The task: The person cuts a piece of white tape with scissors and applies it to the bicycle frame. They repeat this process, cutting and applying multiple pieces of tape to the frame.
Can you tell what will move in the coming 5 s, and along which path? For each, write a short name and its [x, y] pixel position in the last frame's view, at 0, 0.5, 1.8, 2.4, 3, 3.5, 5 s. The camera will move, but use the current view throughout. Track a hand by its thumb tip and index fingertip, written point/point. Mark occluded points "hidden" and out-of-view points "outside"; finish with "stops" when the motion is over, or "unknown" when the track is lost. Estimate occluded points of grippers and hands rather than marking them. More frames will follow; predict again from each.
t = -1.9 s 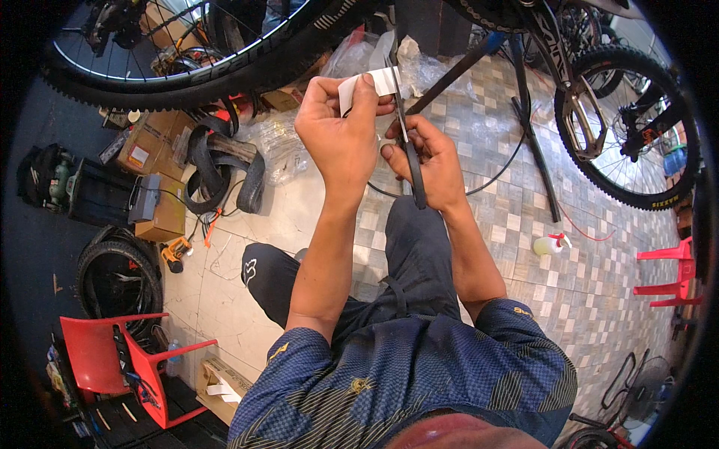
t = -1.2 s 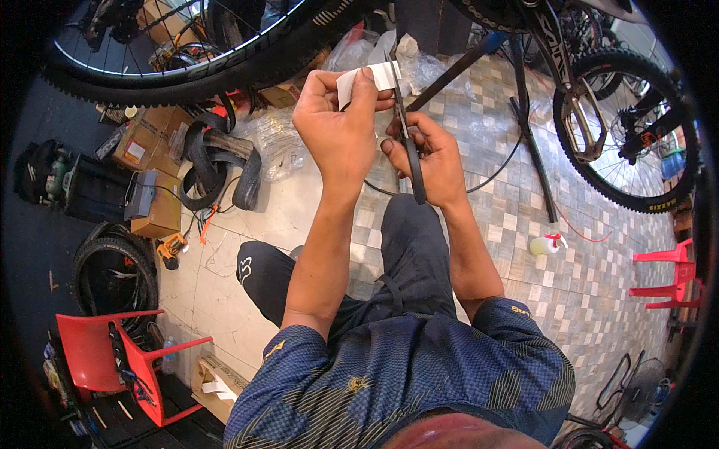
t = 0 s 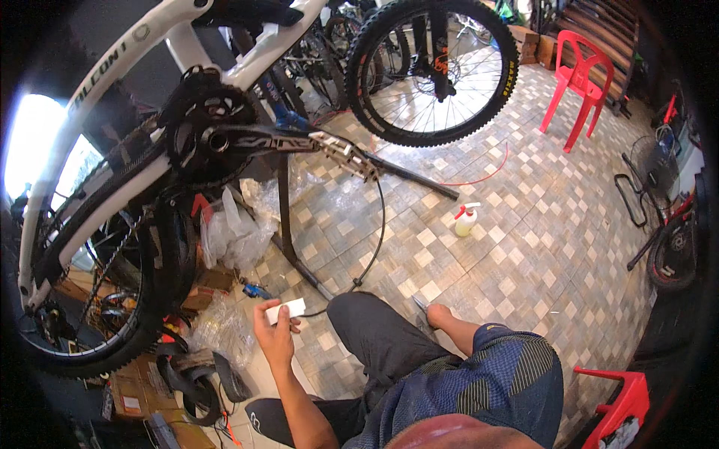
black-handled scissors: [424, 306] [418, 327] stops
piece of white tape: [285, 311] [279, 302] [230, 303] [216, 296] [216, 299] [216, 299] [171, 269]
left hand: [282, 306]/[277, 302] [279, 300]/[260, 291] [214, 293]/[208, 293] [216, 310]/[212, 301] [221, 314]/[215, 305] [220, 311]/[214, 305] [178, 280]/[166, 270]
right hand: [429, 314]/[431, 310] [276, 285]/[277, 288] [306, 271]/[300, 258] [232, 301]/[225, 295] [234, 308]/[223, 301] [231, 306]/[221, 299] [176, 264]/[172, 253]

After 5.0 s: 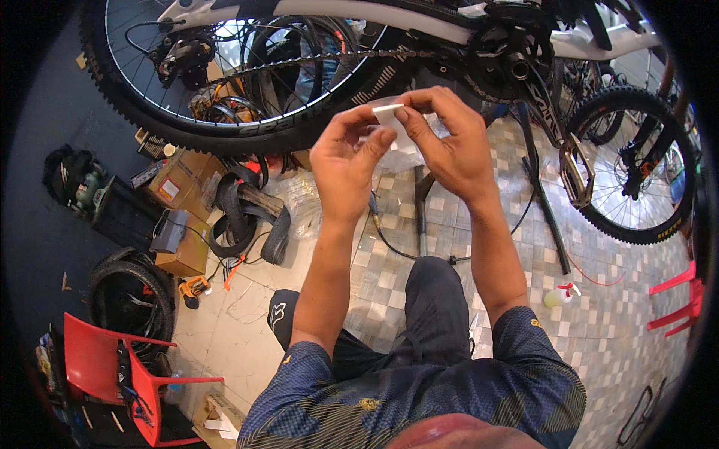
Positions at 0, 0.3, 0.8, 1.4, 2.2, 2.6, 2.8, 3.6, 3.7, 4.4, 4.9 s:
piece of white tape: [388, 113] [367, 63] [378, 40] [428, 50] [500, 100] [497, 117] [482, 128] [459, 161] [469, 153] [458, 93] [516, 133]
left hand: [387, 128]/[375, 110] [366, 74]/[364, 64] [367, 47]/[372, 45] [390, 62]/[396, 68] [394, 5]/[359, 12] outside/[346, 16] [261, 22]/[329, 27] [279, 343]/[277, 338] [252, 307]/[257, 313] [427, 105]/[357, 18] [400, 343]/[388, 327]
right hand: [402, 114]/[404, 103] [383, 69]/[386, 66] [385, 39]/[391, 36] [435, 46]/[434, 45] [507, 101]/[504, 99] [501, 118]/[500, 116] [488, 129]/[487, 129] [468, 160]/[468, 159] [478, 154]/[479, 151] [462, 93]/[464, 87] [520, 135]/[523, 127]

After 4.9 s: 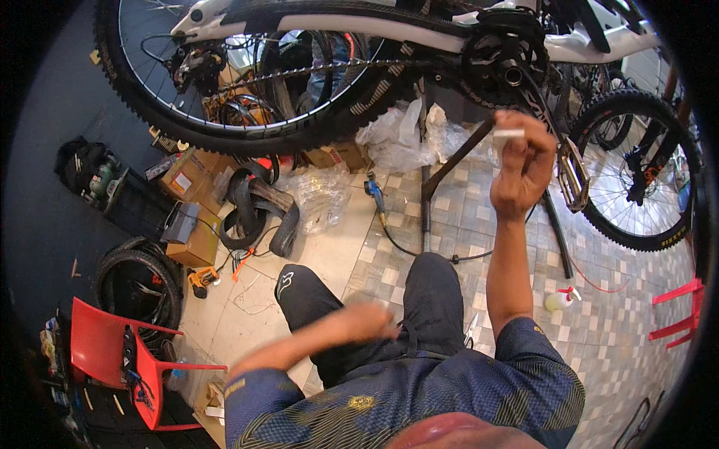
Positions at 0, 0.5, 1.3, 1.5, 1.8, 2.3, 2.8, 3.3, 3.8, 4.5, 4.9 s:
piece of white tape: [508, 136] [487, 183] [343, 288] [281, 309] [252, 330] [251, 324] [370, 234] [476, 173] [392, 53] [426, 45] [438, 59]
grey patterned cloth: hidden hidden outside outside outside hidden [261, 421] [447, 156] [373, 71] [407, 66] [415, 72]
left hand: [397, 334]/[387, 319] [376, 359]/[370, 355] [342, 333]/[333, 322] [274, 400]/[261, 398] unknown
right hand: [511, 138]/[515, 131] [493, 186]/[493, 183] [346, 285]/[344, 282] [280, 306]/[277, 305] [252, 325]/[250, 324] [250, 326]/[251, 323] [379, 241]/[377, 235] [485, 173]/[480, 165] [397, 60]/[411, 59] [420, 49]/[433, 52] [437, 59]/[447, 62]

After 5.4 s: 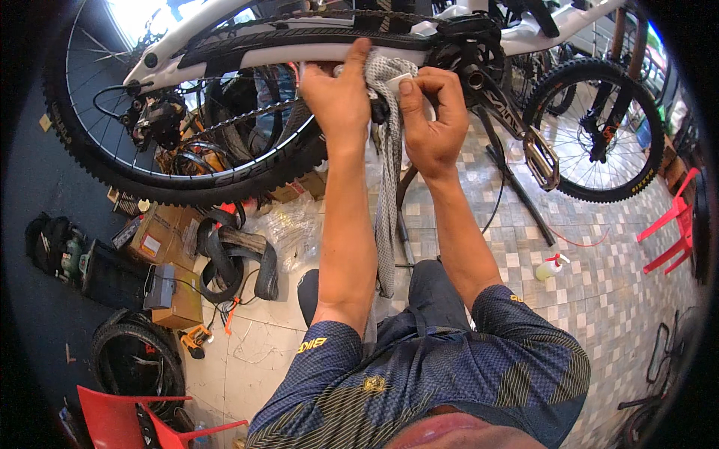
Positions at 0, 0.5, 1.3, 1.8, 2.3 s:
piece of white tape: [400, 82] [426, 235] [369, 126] [375, 123] [371, 107]
grey patterned cloth: [388, 107] [379, 310] [364, 322] stops
left hand: [367, 44]/[345, 41] [376, 301]/[369, 298] [352, 160]/[344, 134] [366, 134]/[366, 126] [366, 115]/[372, 110]
right hand: [401, 84]/[411, 87] [431, 229]/[436, 226] [377, 129]/[382, 126] [375, 129]/[375, 114] [380, 112]/[387, 104]

